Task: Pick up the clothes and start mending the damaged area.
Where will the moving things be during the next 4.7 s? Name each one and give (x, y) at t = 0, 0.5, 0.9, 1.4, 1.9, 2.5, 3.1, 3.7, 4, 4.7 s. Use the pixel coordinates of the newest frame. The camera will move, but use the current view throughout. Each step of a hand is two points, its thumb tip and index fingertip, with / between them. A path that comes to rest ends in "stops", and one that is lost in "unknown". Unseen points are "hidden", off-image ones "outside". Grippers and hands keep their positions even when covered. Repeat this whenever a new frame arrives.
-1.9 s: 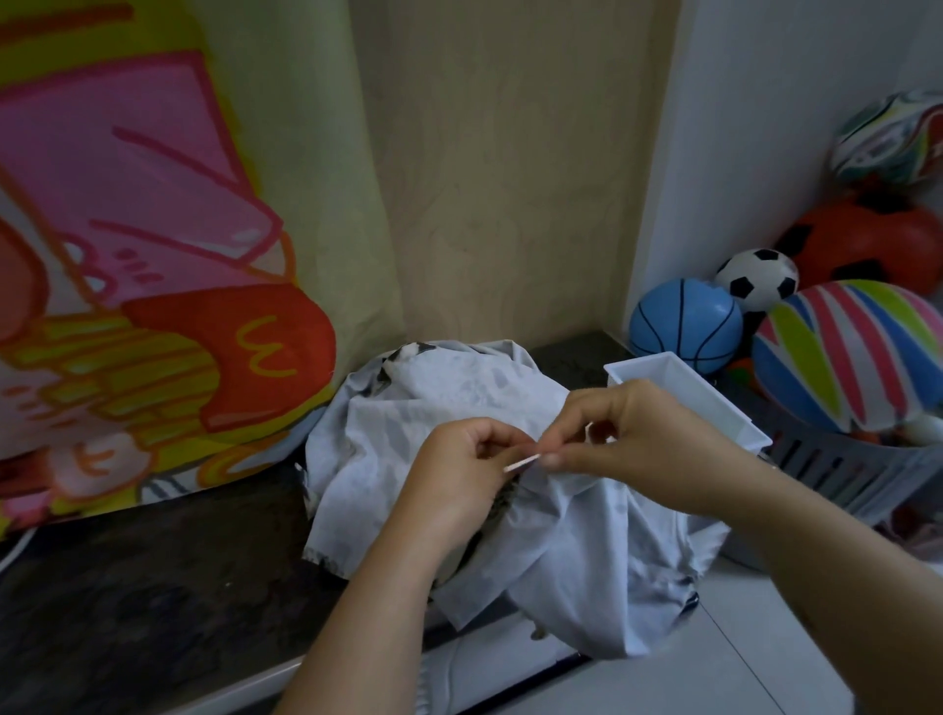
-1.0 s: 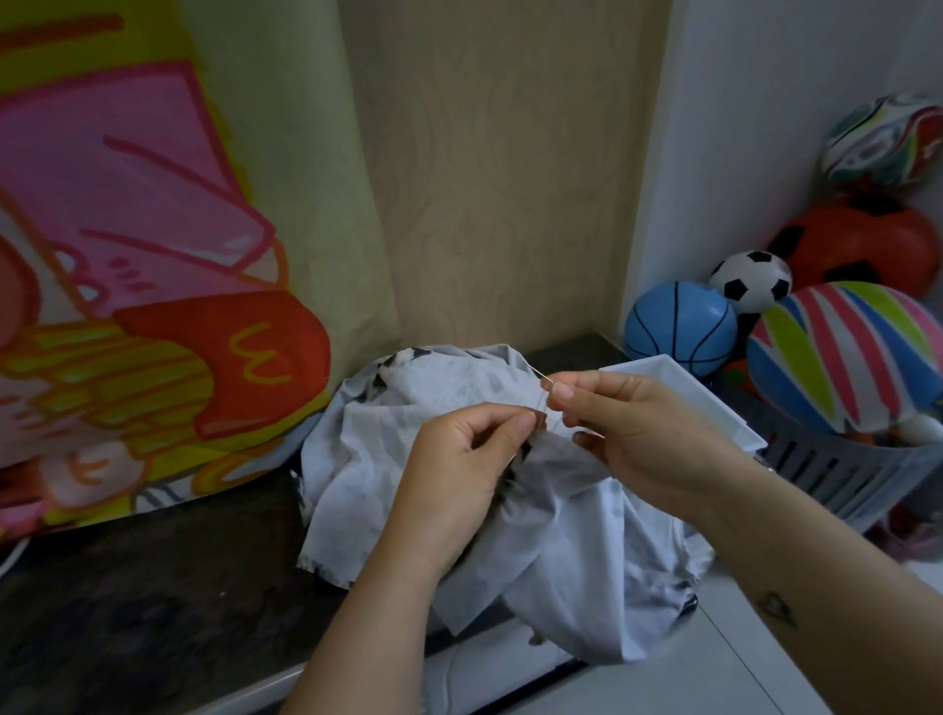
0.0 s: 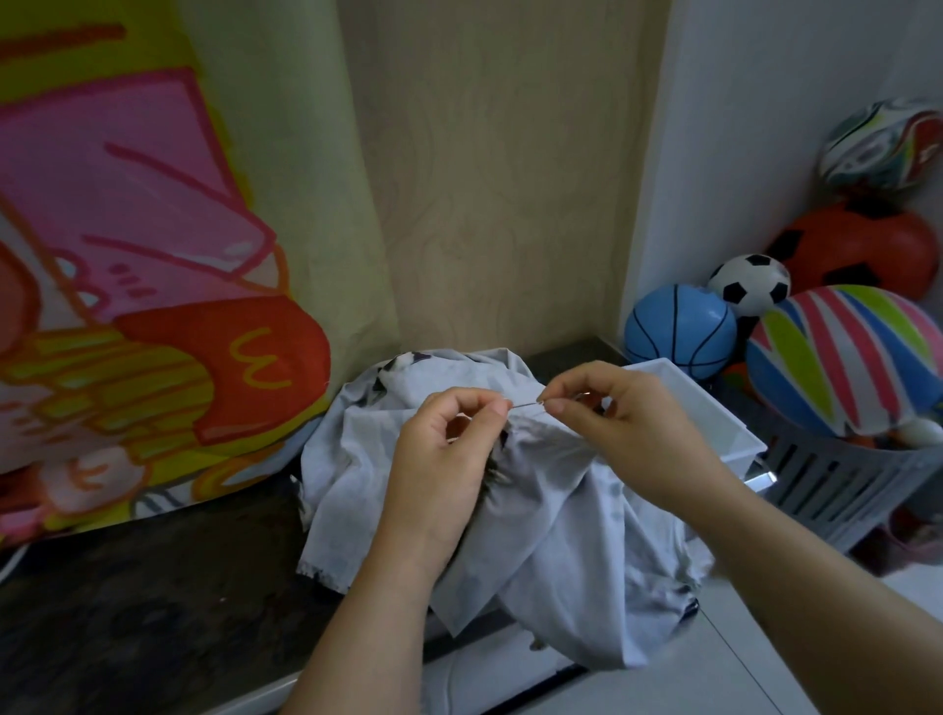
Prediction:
light grey garment: (508, 501) (509, 498) (509, 499) (518, 502) (507, 500) (510, 499) (519, 500) (508, 498) (527, 501) (531, 502)
sewing needle with white thread: (528, 404) (531, 411) (530, 407) (531, 386) (525, 399) (542, 410) (534, 385) (534, 402) (523, 376) (548, 368)
left hand: (502, 396)/(519, 407) (513, 402)/(521, 414) (516, 409)/(525, 416) (523, 405)/(529, 412) (499, 390)/(512, 400) (512, 401)/(526, 409) (524, 404)/(528, 410) (506, 398)/(518, 399) (520, 405)/(536, 414) (533, 413)/(551, 425)
right hand: (541, 396)/(537, 404) (540, 407)/(537, 414) (541, 409)/(535, 414) (546, 384)/(540, 389) (543, 391)/(535, 400) (552, 399)/(551, 411) (549, 379)/(543, 385) (540, 401)/(538, 410) (527, 398)/(517, 395) (544, 383)/(536, 406)

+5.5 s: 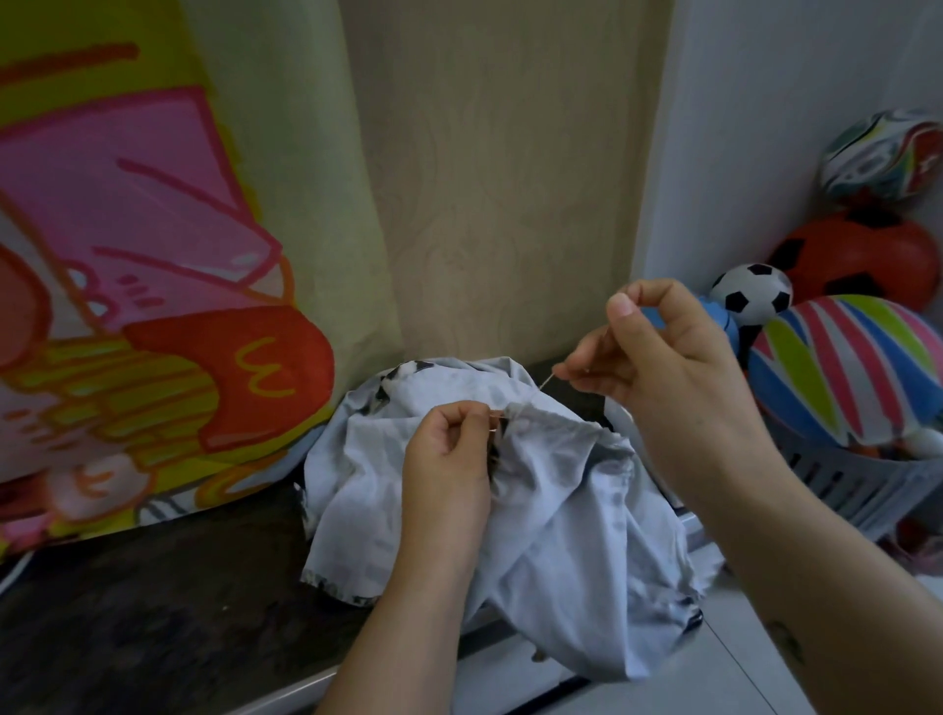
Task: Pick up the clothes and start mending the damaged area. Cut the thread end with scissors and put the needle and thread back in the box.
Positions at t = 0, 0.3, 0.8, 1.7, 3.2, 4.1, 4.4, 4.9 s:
light grey garment: (508, 509) (525, 510) (539, 509) (527, 506) (440, 484) (543, 511) (515, 504) (530, 503)
sewing needle with white thread: (617, 292) (607, 276) (625, 272) (661, 257) (585, 285) (582, 296) hidden hidden
green thread snips: (687, 440) (687, 440) (687, 440) (687, 440) (687, 440) (687, 440) (687, 440) (690, 462)
left hand: (479, 404)/(497, 415) (459, 395)/(479, 404) (483, 386)/(504, 395) (533, 420)/(533, 440) (596, 479)/(594, 488) (555, 434)/(570, 448) (517, 401)/(527, 406) (527, 392)/(538, 395)
right hand: (612, 296)/(606, 315) (589, 295)/(578, 315) (612, 277)/(605, 293) (663, 248)/(653, 262) (574, 304)/(568, 318) (575, 302)/(567, 313) (584, 362)/(572, 358) (664, 439)/(678, 423)

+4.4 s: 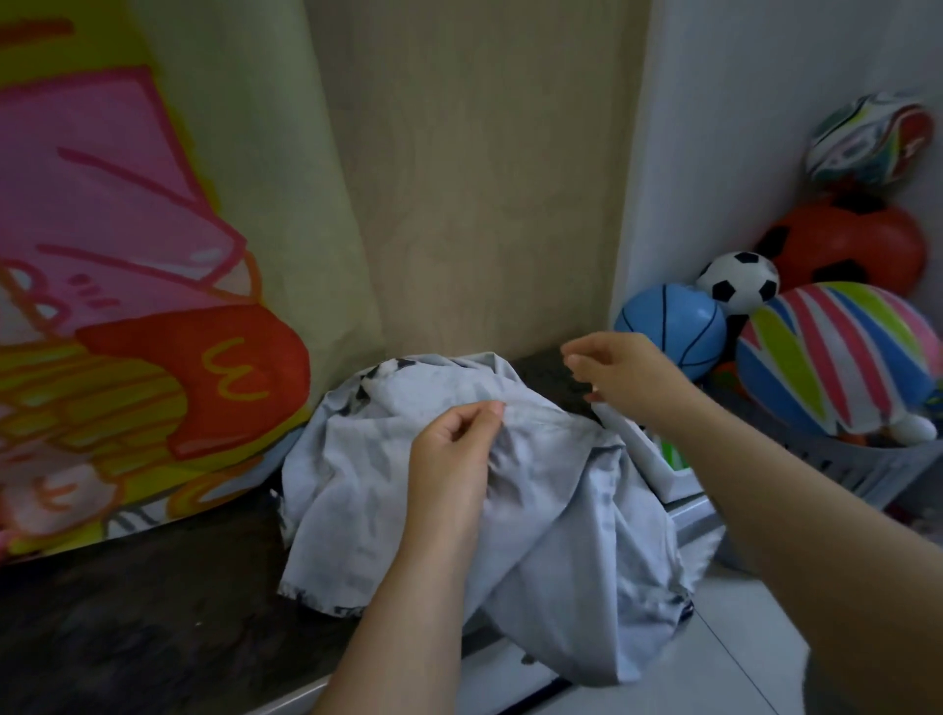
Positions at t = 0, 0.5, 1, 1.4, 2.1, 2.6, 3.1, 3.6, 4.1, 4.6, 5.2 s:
light grey garment: (498, 509) (513, 508) (494, 503) (503, 512) (505, 514) (504, 515) (479, 454) stops
sewing needle with white thread: hidden hidden hidden hidden (490, 456) (489, 456) (497, 442) (580, 399) (665, 355) (732, 333) (768, 307)
green thread snips: (670, 454) (680, 459) (731, 432) (585, 434) (574, 445) (570, 445) (601, 463) (672, 405) (682, 441) stops
white thread spool: hidden (630, 409) (630, 409) (630, 409) (630, 409) (630, 409) (630, 409) (630, 409) (630, 409) (630, 409) (660, 395)
left hand: (500, 399)/(511, 404) (511, 390)/(522, 393) (494, 395)/(503, 393) (503, 409)/(529, 416) (511, 411)/(527, 420) (515, 409)/(531, 419) (501, 399)/(512, 404) (638, 341)/(651, 353) (660, 308)/(695, 321) (637, 342)/(646, 342) (669, 396)/(664, 384)
right hand: (570, 357)/(558, 352) (654, 433)/(667, 416) (671, 404)/(688, 394) (549, 385)/(537, 434) (535, 423)/(540, 452) (534, 424)/(532, 447) (563, 424)/(555, 456) (691, 399)/(677, 380) (666, 380)/(653, 378) (722, 337)/(704, 341) (752, 307)/(758, 309)

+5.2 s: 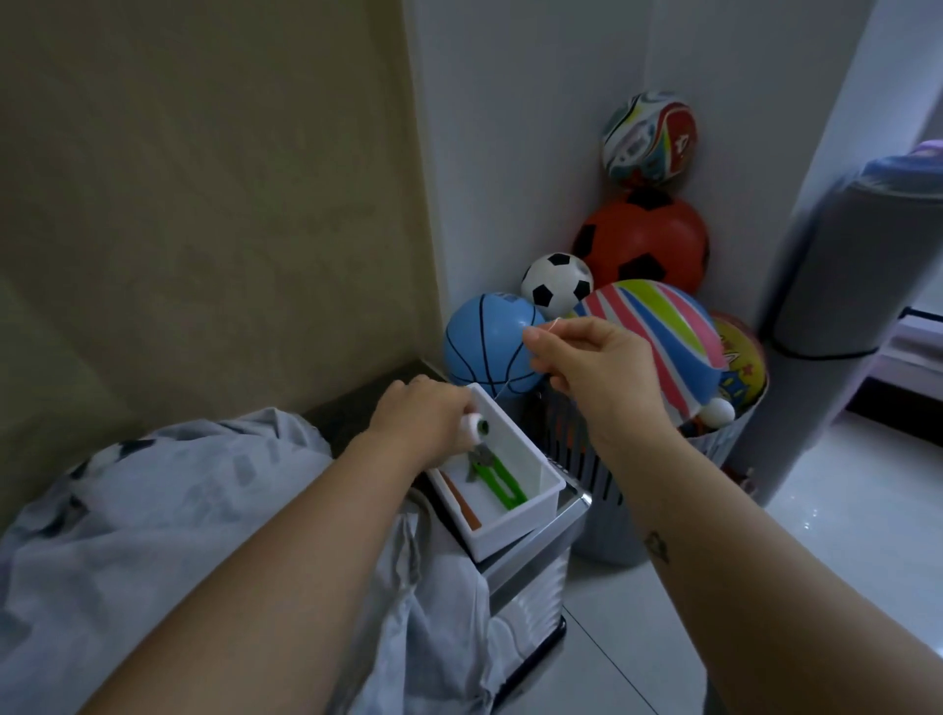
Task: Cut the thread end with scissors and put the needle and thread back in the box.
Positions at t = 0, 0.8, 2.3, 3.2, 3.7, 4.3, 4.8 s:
light grey garment: (206, 538) (206, 538) (206, 538) (206, 538) (206, 538) (206, 538) (186, 674)
sewing needle with white thread: (542, 326) (489, 374) (465, 412) hidden hidden hidden hidden
white thread spool: (470, 429) (464, 424) (456, 439) (470, 432) (425, 445) stops
white plastic box: (494, 475) (494, 475) (494, 475) (474, 478) (476, 480) (438, 440) (439, 450)
left hand: (480, 429)/(478, 414) (490, 427)/(469, 396) (458, 399)/(477, 419) (447, 438)/(449, 447) (466, 508)/(459, 479) (396, 463)/(388, 454) (182, 651)/(201, 622)
right hand: (526, 327)/(535, 329) (492, 341)/(504, 346) (466, 397)/(458, 408) (459, 427)/(477, 406) (468, 445)/(468, 457) (445, 454)/(459, 445) (319, 570)/(306, 566)

